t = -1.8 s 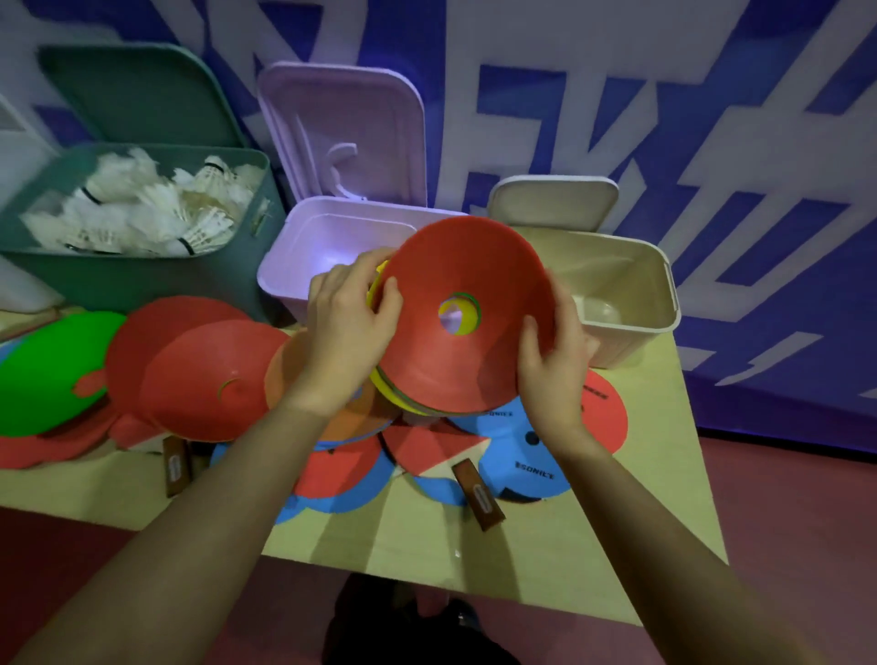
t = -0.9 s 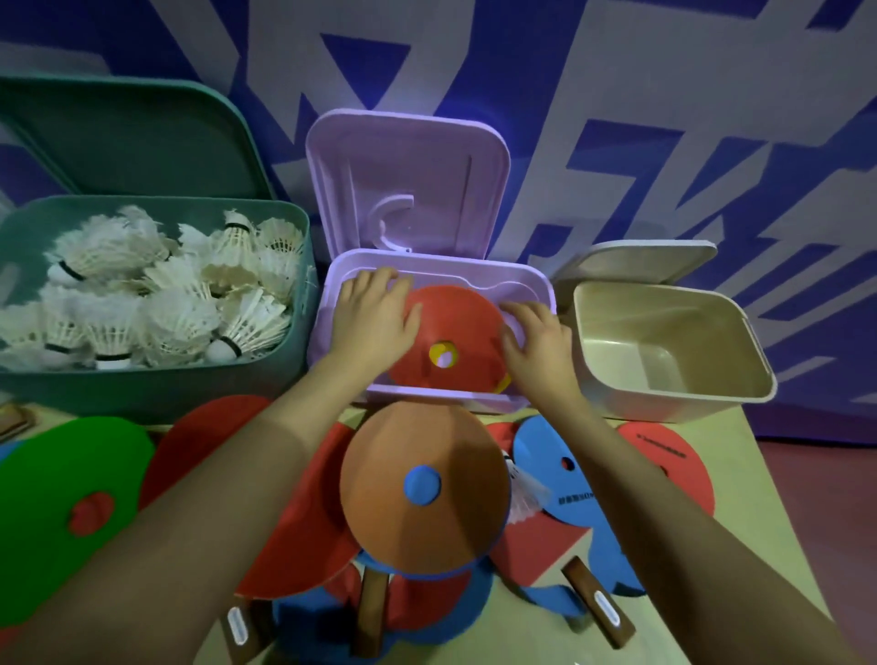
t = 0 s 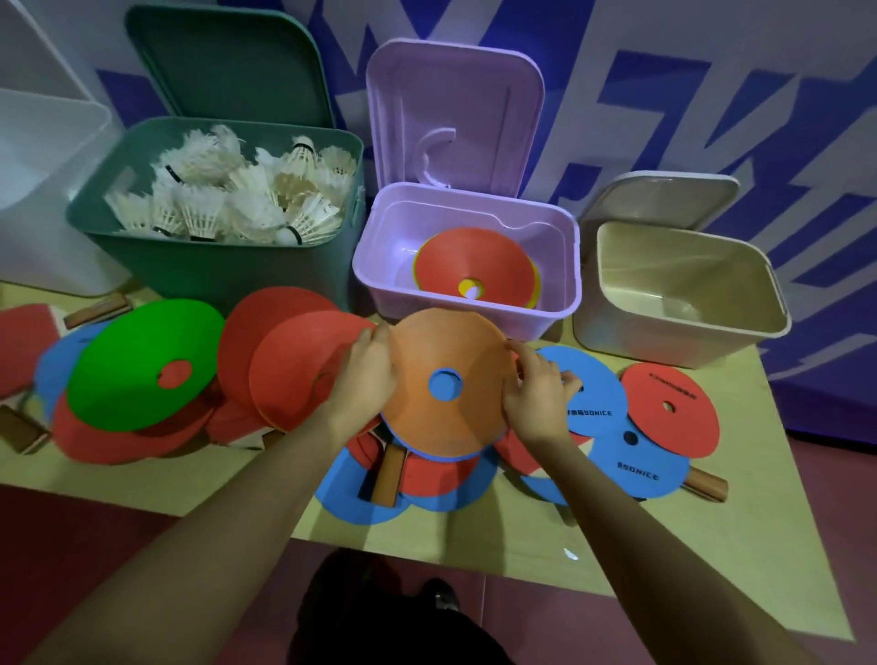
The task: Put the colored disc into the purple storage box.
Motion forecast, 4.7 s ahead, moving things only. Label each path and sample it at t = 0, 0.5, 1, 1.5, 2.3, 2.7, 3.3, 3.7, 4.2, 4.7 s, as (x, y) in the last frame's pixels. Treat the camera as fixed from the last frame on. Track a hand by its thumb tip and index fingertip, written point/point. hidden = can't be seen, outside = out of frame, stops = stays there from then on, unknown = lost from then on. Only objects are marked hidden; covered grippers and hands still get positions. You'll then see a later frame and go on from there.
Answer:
orange and blue disc cone stack: (447, 384) (333, 356) (318, 359) (301, 361) (417, 244) (482, 217) (458, 242) (427, 253) stops
red disc cone: (308, 367) (308, 367) (308, 367) (289, 435) (401, 349) (468, 300) (461, 192) (469, 197) stops
green disc cone: (145, 365) (145, 365) (145, 365) (145, 365) (145, 365) (145, 365) (145, 365) (145, 365) (152, 366) (121, 354)
left hand: (384, 368)/(387, 329) (253, 347)/(267, 305) (243, 344)/(230, 318) (232, 352)/(228, 312) (343, 224)/(346, 172) (427, 195)/(430, 158) (413, 173)/(409, 163) (206, 179)/(222, 170) (79, 319)/(91, 305) (46, 326)/(54, 289)
right hand: (516, 376)/(504, 341) (407, 354)/(405, 342) (390, 363)/(386, 351) (350, 351)/(363, 336) (478, 253)/(493, 208) (536, 219)/(541, 189) (476, 198)/(478, 182) (293, 193)/(307, 187) (201, 331)/(229, 315) (141, 327)/(155, 299)

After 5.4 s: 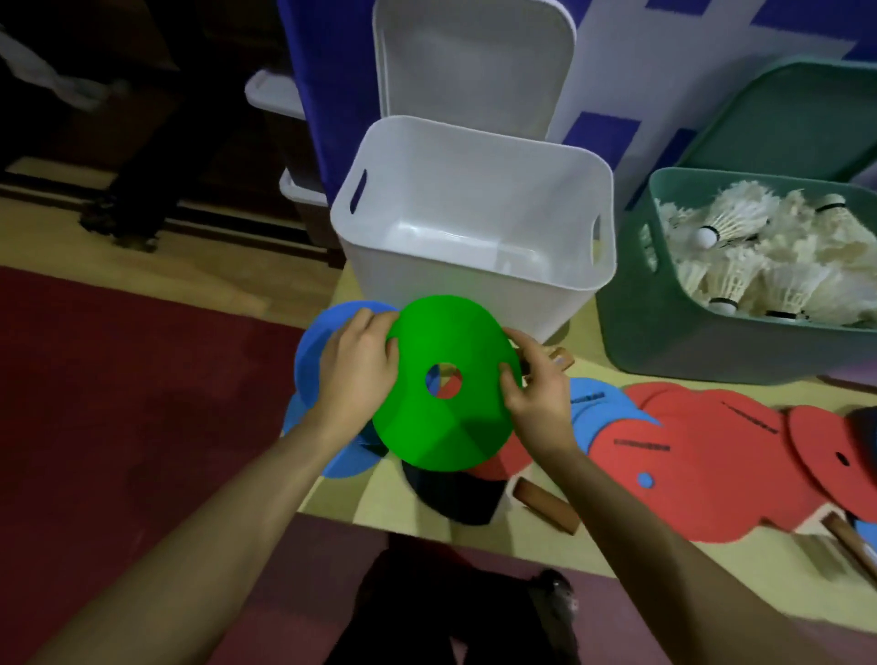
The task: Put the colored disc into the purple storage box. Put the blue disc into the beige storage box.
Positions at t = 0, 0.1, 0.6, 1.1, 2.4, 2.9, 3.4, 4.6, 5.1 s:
green disc cone: (445, 383) (407, 374) (365, 383) (368, 385) outside outside outside stops
blue disc cone stack: (326, 346) (326, 346) (350, 317) (385, 299) outside outside hidden hidden hidden
left hand: (388, 341)/(392, 318) (351, 336)/(356, 312) (316, 355)/(289, 316) (317, 354)/(311, 322) outside outside outside outside outside
right hand: (504, 365)/(502, 332) (470, 359)/(472, 329) (417, 378)/(427, 335) (424, 380)/(433, 337) outside outside outside outside outside

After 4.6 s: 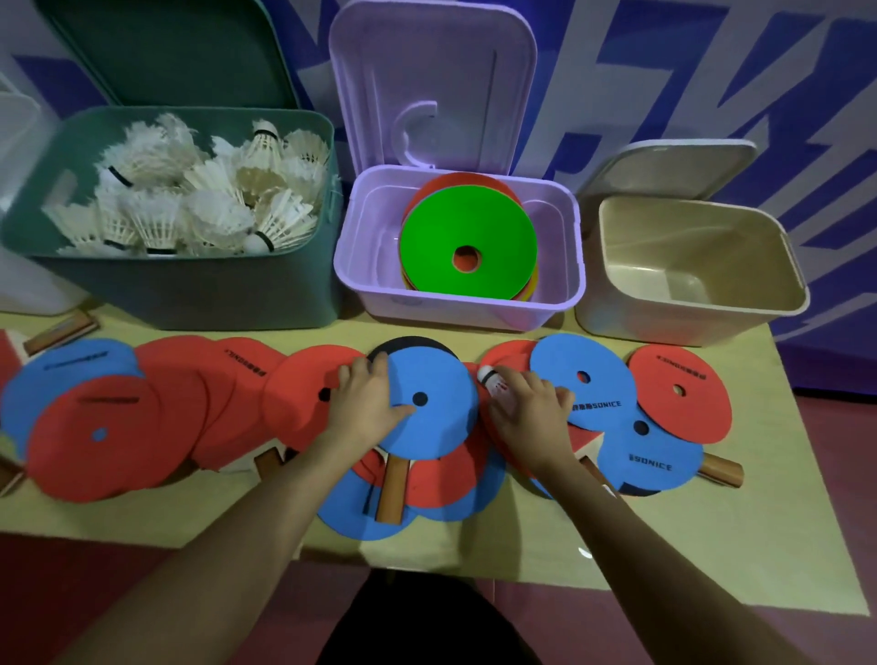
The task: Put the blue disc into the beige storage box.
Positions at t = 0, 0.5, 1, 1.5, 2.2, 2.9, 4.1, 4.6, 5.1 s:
white shuttlecock: (499, 389) (481, 387) (297, 218) (238, 202) stops
flat blue disc: (423, 400) (420, 403) (289, 327) (246, 289) (466, 233) (681, 272) stops
flat blue disc with logo: (584, 380) (584, 380) (584, 380) (584, 380) (584, 380) (584, 380) (587, 380) (686, 393) (671, 399)
flat red disc with logo: (680, 392) (680, 392) (680, 392) (680, 392) (680, 392) (680, 392) (680, 392) (680, 392) (684, 352)
left hand: (414, 403)/(378, 349) (393, 383)/(389, 353) (274, 302)/(273, 276) (224, 274)/(237, 269) (438, 188)/(441, 162) (650, 239)/(642, 216) (563, 375)/(553, 331) (641, 371)/(643, 350) (662, 394)/(642, 340)
right hand: (493, 396)/(495, 370) (477, 390)/(475, 368) (292, 231)/(301, 202) (226, 200)/(231, 143) (526, 208)/(527, 182) (720, 230)/(713, 210) (626, 383)/(635, 357) (739, 393)/(728, 380) (706, 403)/(721, 389)

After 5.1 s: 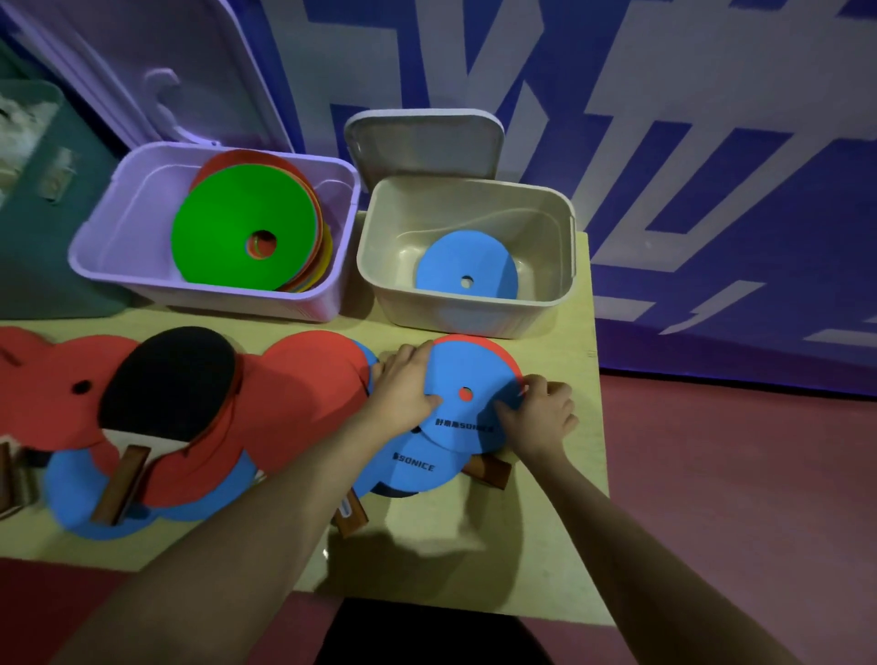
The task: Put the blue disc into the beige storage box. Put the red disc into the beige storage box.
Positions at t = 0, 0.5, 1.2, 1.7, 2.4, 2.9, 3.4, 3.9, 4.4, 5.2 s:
flat blue disc with logo: (466, 395) (418, 422) (393, 430) (395, 371) (458, 252) (428, 264) stops
flat red disc with logo: (482, 344) (443, 368) (409, 368) (396, 297) (474, 196) (411, 230) stops
flat blue disc with logo: (415, 457) (415, 457) (391, 496) hidden hidden hidden hidden hidden hidden hidden
flat red disc: (68, 391) (68, 391) (68, 391) (68, 391) (68, 391) (68, 391) (68, 391) (83, 391) (22, 376) outside
left hand: (443, 390)/(432, 331) (386, 403)/(391, 353) (365, 408)/(356, 352) (354, 330)/(352, 268) (433, 217)/(434, 188) (321, 230)/(330, 215) (116, 357)/(142, 339) (77, 401)/(47, 343) outside outside
right hand: (500, 400)/(525, 384) (456, 412)/(481, 389) (434, 423)/(425, 388) (421, 340)/(412, 304) (500, 220)/(500, 200) (403, 230)/(404, 215) (186, 361)/(210, 346) (107, 390)/(125, 343) (73, 331)/(81, 312) outside

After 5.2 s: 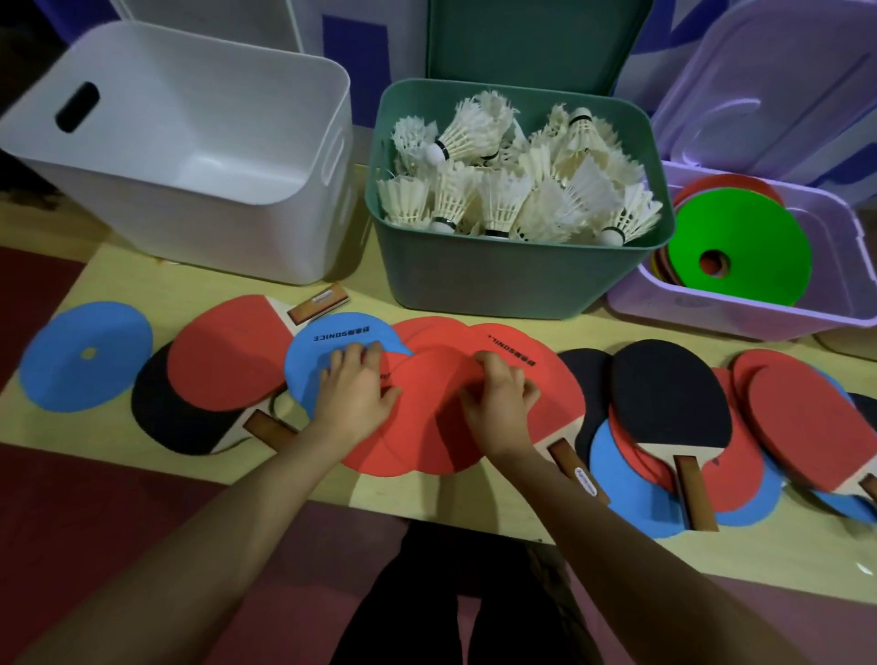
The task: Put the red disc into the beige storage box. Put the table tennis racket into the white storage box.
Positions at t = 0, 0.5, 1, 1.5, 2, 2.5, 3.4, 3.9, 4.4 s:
flat red disc: (436, 409) (500, 388) (450, 403) (426, 426) (434, 419) (632, 328) outside outside outside
flat red disc with logo: (377, 441) (425, 388) (386, 432) (365, 457) (371, 453) (578, 339) outside outside outside
left hand: (398, 382)/(374, 337) (438, 333)/(443, 306) (420, 374)/(408, 328) (395, 369)/(394, 328) (410, 376)/(412, 329) (638, 281)/(657, 231) outside outside (854, 408)/(794, 372)
right hand: (470, 388)/(470, 356) (534, 380)/(540, 352) (480, 383)/(488, 334) (446, 390)/(453, 343) (462, 392)/(453, 341) (706, 310)/(732, 254) outside outside (867, 473)/(850, 399)

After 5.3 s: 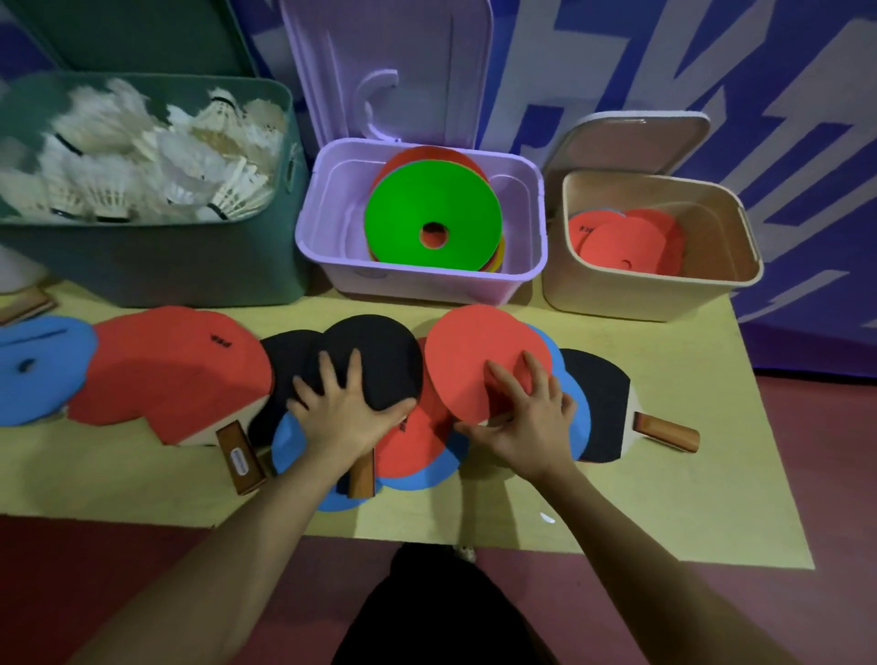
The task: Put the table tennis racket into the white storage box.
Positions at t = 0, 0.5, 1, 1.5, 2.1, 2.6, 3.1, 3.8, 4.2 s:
black table tennis racket: (369, 370) (362, 367) (184, 284) outside outside outside outside hidden hidden
red table tennis racket: (484, 367) (458, 359) (320, 285) (26, 164) outside outside outside outside outside
left hand: (414, 396)/(353, 347) (416, 419)/(367, 333) (250, 382)/(238, 237) outside outside outside outside outside outside
right hand: (458, 422)/(489, 363) (444, 419)/(467, 354) (273, 387)/(316, 285) outside outside outside outside outside outside

